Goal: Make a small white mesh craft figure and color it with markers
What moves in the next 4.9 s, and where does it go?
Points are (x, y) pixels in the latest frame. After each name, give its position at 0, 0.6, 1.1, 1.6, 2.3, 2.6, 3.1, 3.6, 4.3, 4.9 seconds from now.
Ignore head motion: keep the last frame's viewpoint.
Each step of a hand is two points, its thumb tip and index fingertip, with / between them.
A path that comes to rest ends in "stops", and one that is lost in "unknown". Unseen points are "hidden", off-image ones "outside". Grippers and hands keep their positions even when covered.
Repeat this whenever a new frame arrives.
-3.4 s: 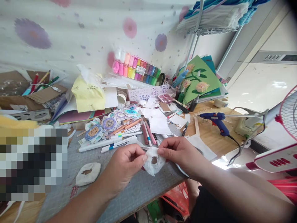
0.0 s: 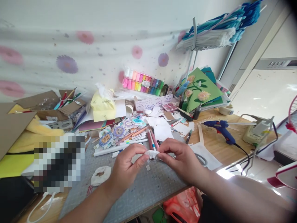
white mesh-wrapped cardboard disc: (152, 154) (142, 177) (146, 192) (143, 190) (148, 179) (147, 179) (147, 184) (151, 182) (160, 204) (166, 195)
left hand: (147, 157)/(149, 155) (134, 184)/(144, 195) (152, 217)/(126, 188) (149, 194)/(122, 172) (147, 192)/(134, 171) (137, 182)/(137, 169) (132, 186)/(133, 198) (155, 193)/(136, 174) (150, 218)/(160, 166) (152, 189)/(167, 164)
right hand: (158, 154)/(158, 158) (167, 168)/(161, 169) (156, 194)/(163, 197) (155, 192)/(160, 197) (158, 182)/(161, 189) (157, 181)/(161, 189) (157, 187)/(161, 196) (163, 191)/(166, 202) (172, 182)/(169, 184) (178, 187)/(181, 190)

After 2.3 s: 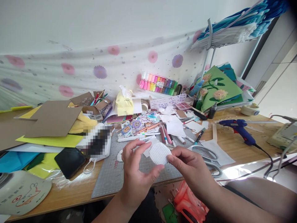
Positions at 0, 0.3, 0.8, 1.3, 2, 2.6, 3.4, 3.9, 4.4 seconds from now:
white mesh-wrapped cardboard disc: (160, 154) (159, 154) (159, 156) (162, 156) (168, 165) (173, 164) (173, 164) (166, 158) (163, 155)
left hand: (159, 162)/(150, 146) (152, 155)/(152, 145) (148, 156)/(150, 160) (165, 166)/(152, 146) (161, 167)/(169, 145) (163, 155)/(176, 146) (167, 149)/(165, 161) (158, 149)/(165, 149) (155, 149)/(163, 141)
right hand: (167, 155)/(170, 163) (166, 156)/(169, 164) (166, 159)/(170, 167) (171, 162)/(173, 170) (178, 154)/(175, 156) (183, 158)/(186, 164) (181, 158)/(185, 165) (175, 153)/(178, 159) (171, 150)/(171, 151)

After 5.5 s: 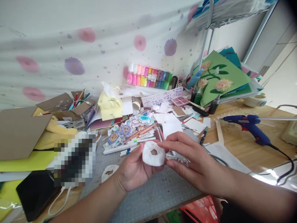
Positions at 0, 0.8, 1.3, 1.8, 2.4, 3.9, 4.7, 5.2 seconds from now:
blue hot glue gun: (248, 125) (248, 125) (248, 125) (248, 123) (211, 158) (214, 153) (207, 152) (205, 154)
left hand: (143, 142)/(158, 142) (144, 152)/(156, 145) (143, 152)/(150, 143) (145, 148)/(149, 142) (146, 153)/(150, 143) (139, 145)/(150, 142) (145, 145)/(153, 150) (147, 147)/(155, 153)
right hand: (170, 161)/(157, 146) (170, 154)/(169, 151) (204, 131)/(205, 134) (251, 128)/(256, 130) (192, 161)/(193, 162) (192, 156)/(198, 161) (188, 157)/(190, 160) (188, 159)/(189, 161)

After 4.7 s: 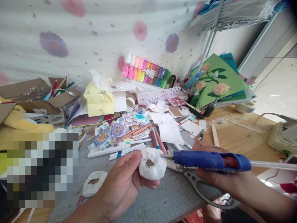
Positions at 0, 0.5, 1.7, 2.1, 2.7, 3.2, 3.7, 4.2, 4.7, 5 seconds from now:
white mesh-wrapped cardboard disc: (152, 164) (152, 166) (154, 160) (153, 158) (157, 185) hidden hidden hidden (185, 116) (184, 116)
white mesh-wrapped cardboard disc: (95, 183) (95, 183) (95, 183) (95, 183) (95, 183) (95, 183) (95, 183) (95, 183) (98, 181) (100, 180)
blue hot glue gun: (214, 162) (211, 163) (250, 123) (242, 126) (240, 129) stops
left hand: (143, 151)/(152, 158) (145, 153)/(154, 162) (146, 152)/(150, 150) (147, 154)/(145, 150) (150, 169)/(149, 168) unknown
right hand: (194, 167)/(195, 169) (192, 169)/(193, 171) (240, 121)/(239, 121) (238, 128)/(238, 126) (289, 164)/(281, 158) unknown

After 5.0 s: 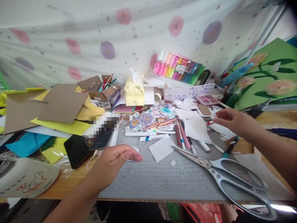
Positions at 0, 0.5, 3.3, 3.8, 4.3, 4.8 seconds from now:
white mesh-wrapped cardboard disc: (216, 114) (217, 114) (214, 113) (222, 109) stops
white mesh-wrapped cardboard disc: (134, 151) hidden hidden (172, 141) (176, 152) (175, 147)
left hand: (135, 151)/(140, 158) (140, 156)/(145, 157) unknown
right hand: (212, 119)/(216, 116) (215, 120)/(219, 118) (212, 111)/(212, 108) (195, 144)/(194, 123) (187, 161)/(179, 139) (183, 160)/(183, 137)

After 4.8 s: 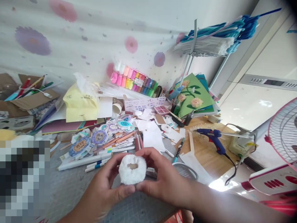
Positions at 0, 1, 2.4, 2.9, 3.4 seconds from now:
white mesh-wrapped cardboard disc: (133, 169) (124, 162) (129, 176) (128, 179) (128, 180)
blue hot glue gun: (213, 137) (210, 134) (216, 134) (177, 174) (182, 178)
left hand: (136, 184)/(130, 158) (125, 170)/(120, 146) (121, 183)/(134, 161) (119, 191)/(136, 166) (119, 192)/(139, 165)
right hand: (135, 190)/(137, 159) (204, 138)/(207, 141) (205, 137)/(207, 136) (167, 180)/(166, 182) (170, 184)/(173, 193)

